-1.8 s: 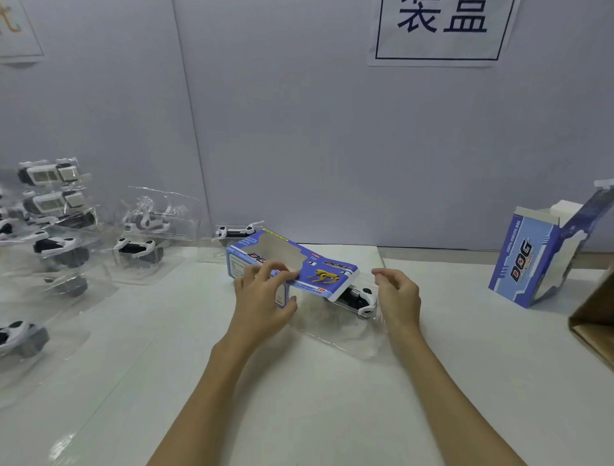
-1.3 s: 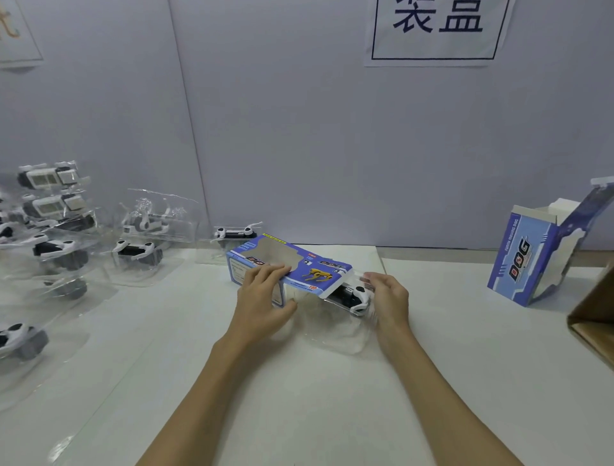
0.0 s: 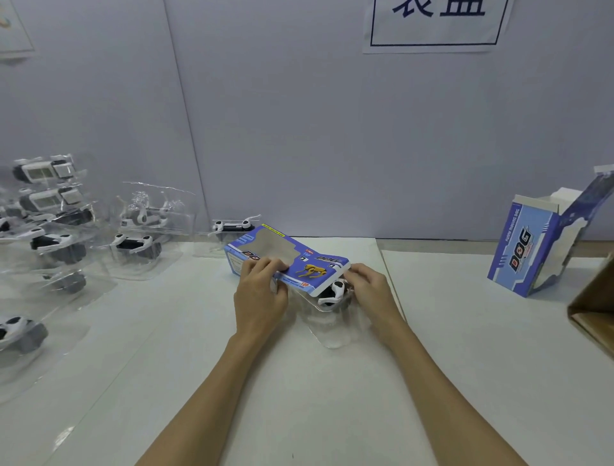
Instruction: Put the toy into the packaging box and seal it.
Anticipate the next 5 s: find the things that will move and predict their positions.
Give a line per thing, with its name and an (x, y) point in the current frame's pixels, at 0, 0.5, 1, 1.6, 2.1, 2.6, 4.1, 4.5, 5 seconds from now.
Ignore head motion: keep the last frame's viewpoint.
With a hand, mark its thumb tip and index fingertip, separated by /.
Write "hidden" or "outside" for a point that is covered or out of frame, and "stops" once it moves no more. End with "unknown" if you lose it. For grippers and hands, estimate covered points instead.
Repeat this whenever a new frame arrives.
blue DOG toy box: (283, 258) (288, 255) (290, 258) (297, 259) (299, 259) (309, 264) (320, 268) (327, 265) (320, 280)
robot dog toy in clear tray: (331, 296) (334, 298) (335, 298) (331, 300) (330, 301) (324, 302) (314, 254) (318, 248) (315, 234)
left hand: (279, 283)/(287, 269) (279, 290)/(289, 261) (290, 293)/(283, 260) (315, 331)/(298, 261) (320, 318)/(303, 263) (328, 311)/(312, 266) (289, 277)/(297, 266) (295, 266)/(294, 250) (296, 253)/(269, 216)
right hand: (346, 275)/(337, 275) (352, 270)/(340, 270) (352, 267)/(343, 264) (364, 257)/(349, 259) (360, 257)/(340, 264) (375, 255)/(359, 263) (337, 299)/(351, 272) (345, 275)/(347, 249) (364, 234)/(355, 240)

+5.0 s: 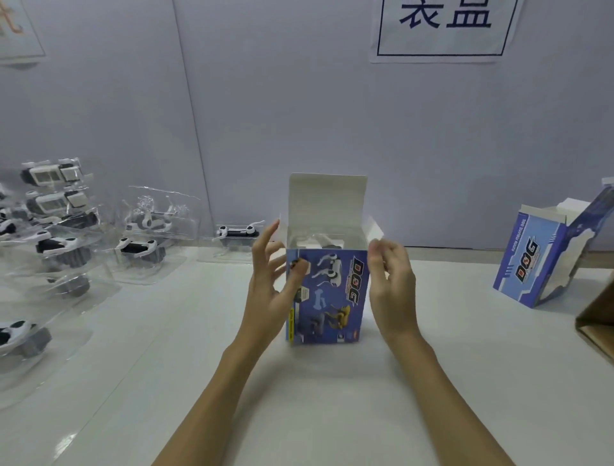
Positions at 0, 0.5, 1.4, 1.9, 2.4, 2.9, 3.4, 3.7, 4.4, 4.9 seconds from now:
blue DOG toy box: (326, 288) (331, 296) (333, 295) (332, 286) (290, 274) (292, 280) (294, 281) (293, 282) (291, 268) (288, 268)
left hand: (303, 260)/(276, 223) (308, 260)/(307, 237) (321, 270)/(309, 244) (314, 266)/(290, 232) (330, 304)/(297, 235) (341, 307)/(311, 240) (339, 309)/(314, 244) (341, 309)/(315, 245) (334, 288)/(309, 237) (336, 287)/(316, 240)
right hand: (372, 243)/(362, 248) (359, 250)/(353, 236) (379, 242)/(358, 239) (351, 247)/(364, 239) (328, 260)/(333, 243) (338, 259)/(344, 229) (339, 261)/(342, 231) (340, 264)/(342, 235) (335, 261)/(332, 235) (332, 264)/(333, 228)

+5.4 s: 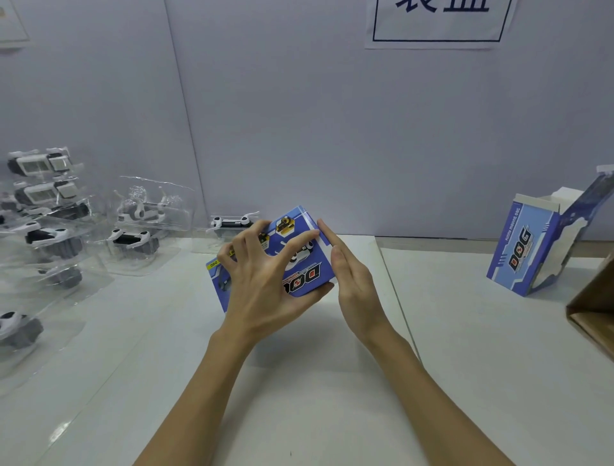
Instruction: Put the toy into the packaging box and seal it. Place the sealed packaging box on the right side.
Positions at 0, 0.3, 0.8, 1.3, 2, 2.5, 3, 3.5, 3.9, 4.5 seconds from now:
blue DOG toy box: (276, 258) (275, 258) (273, 258) (282, 261) (282, 261) (316, 268) (318, 254) (319, 256) (318, 260) (593, 136)
robot dog toy in clear tray: hidden hidden hidden hidden hidden hidden (316, 275) (320, 252) (325, 256) (591, 145)
left hand: (328, 279)/(306, 231) (329, 279)/(306, 232) (318, 272)/(299, 224) (326, 279)/(289, 223) (327, 278)/(286, 221) (313, 283)/(276, 247) (285, 244)/(284, 243) (295, 255)/(294, 248) (281, 252)/(281, 248) (256, 248)/(285, 263)
right hand: (331, 250)/(323, 224) (329, 250)/(322, 224) (310, 260)/(324, 218) (311, 261)/(321, 221) (317, 255)/(324, 225) (373, 240)/(357, 231) (341, 251)/(355, 227) (363, 241)/(352, 238) (368, 246)/(365, 273) (563, 191)/(531, 189)

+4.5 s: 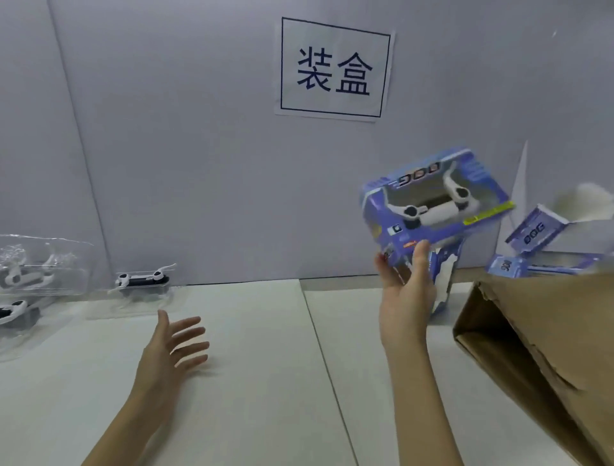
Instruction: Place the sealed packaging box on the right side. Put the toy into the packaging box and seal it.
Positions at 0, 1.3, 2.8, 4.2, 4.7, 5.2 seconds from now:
blue DOG toy box: (441, 272) (273, 332) (261, 349) (221, 321) (195, 324) (169, 327)
robot dog toy in clear tray: outside outside outside outside outside (95, 292)
left hand: (164, 311)/(201, 322) (235, 326)/(217, 283) (240, 331)/(231, 299) (200, 352)/(210, 336) unknown
right hand: (424, 244)/(406, 241) (321, 289)/(314, 289) (303, 283)/(282, 290) (142, 394)/(140, 383) outside (133, 297)/(147, 270)

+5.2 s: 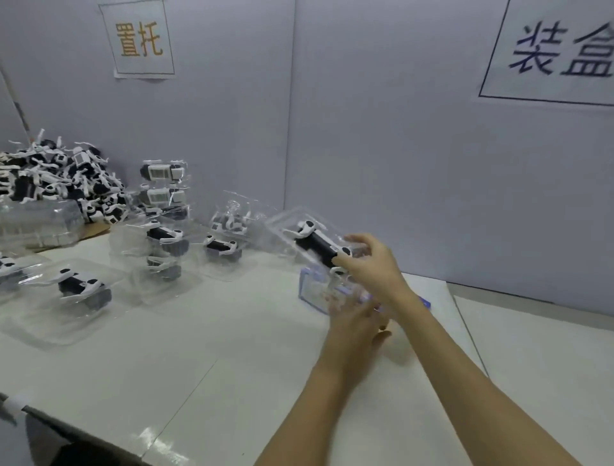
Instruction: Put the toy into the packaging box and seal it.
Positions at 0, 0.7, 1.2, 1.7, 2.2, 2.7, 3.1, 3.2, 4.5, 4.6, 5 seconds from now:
blue DOG toy box: (331, 291) (354, 280) (366, 288) (371, 294) (367, 288) (378, 292) (387, 299) (387, 298) (424, 336) (422, 336) (417, 337)
robot dog toy in clear tray: (319, 248) (457, 304) (419, 335) (425, 331) (419, 328) (401, 321) (397, 318) (394, 314) (412, 281) stops
left hand: (382, 333)/(386, 318) (354, 300)/(364, 264) (358, 314)/(385, 282) (368, 326)/(395, 291) (373, 330)/(397, 296) (424, 336)/(413, 299) (396, 323)/(405, 296) (385, 312)/(399, 288) (410, 284)/(397, 251) (406, 285)/(401, 259) (400, 274)/(397, 282)
right hand: (334, 259)/(342, 239) (476, 321)/(472, 310) (451, 345)/(437, 318) (452, 337)/(454, 307) (444, 336)/(443, 314) (429, 317)/(438, 296) (439, 331)/(431, 307) (434, 323)/(427, 307) (452, 293)/(450, 266) (464, 290)/(442, 276) (455, 285)/(443, 270)

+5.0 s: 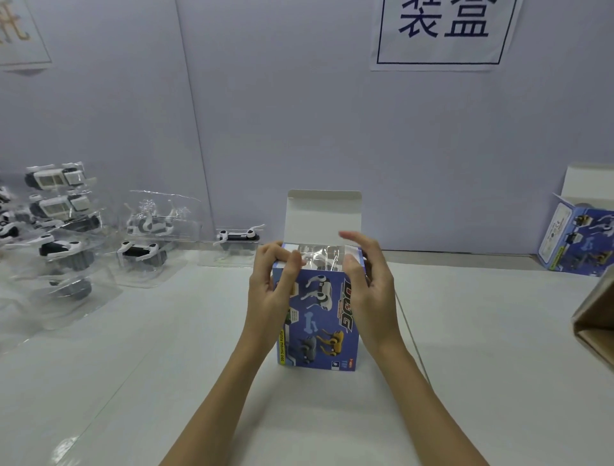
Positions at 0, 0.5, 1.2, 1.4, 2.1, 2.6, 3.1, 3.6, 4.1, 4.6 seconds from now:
blue DOG toy box: (319, 309) (319, 310) (318, 307) (317, 305) (303, 284) (303, 284) (303, 284) (302, 285) (299, 277) (299, 276)
left hand: (293, 250)/(297, 259) (297, 247)/(299, 259) (298, 258)/(293, 244) (300, 258)/(291, 236) (334, 318)/(316, 245) (349, 317)/(323, 245) (349, 318)/(325, 248) (350, 318)/(326, 248) (339, 301)/(307, 237) (341, 288)/(298, 231)
right hand: (350, 252)/(342, 239) (351, 252)/(349, 256) (340, 260)/(346, 249) (338, 259)/(340, 244) (349, 264)/(355, 265) (350, 264)/(351, 236) (350, 267)/(351, 237) (349, 267)/(349, 238) (336, 269)/(348, 230) (352, 263)/(346, 241)

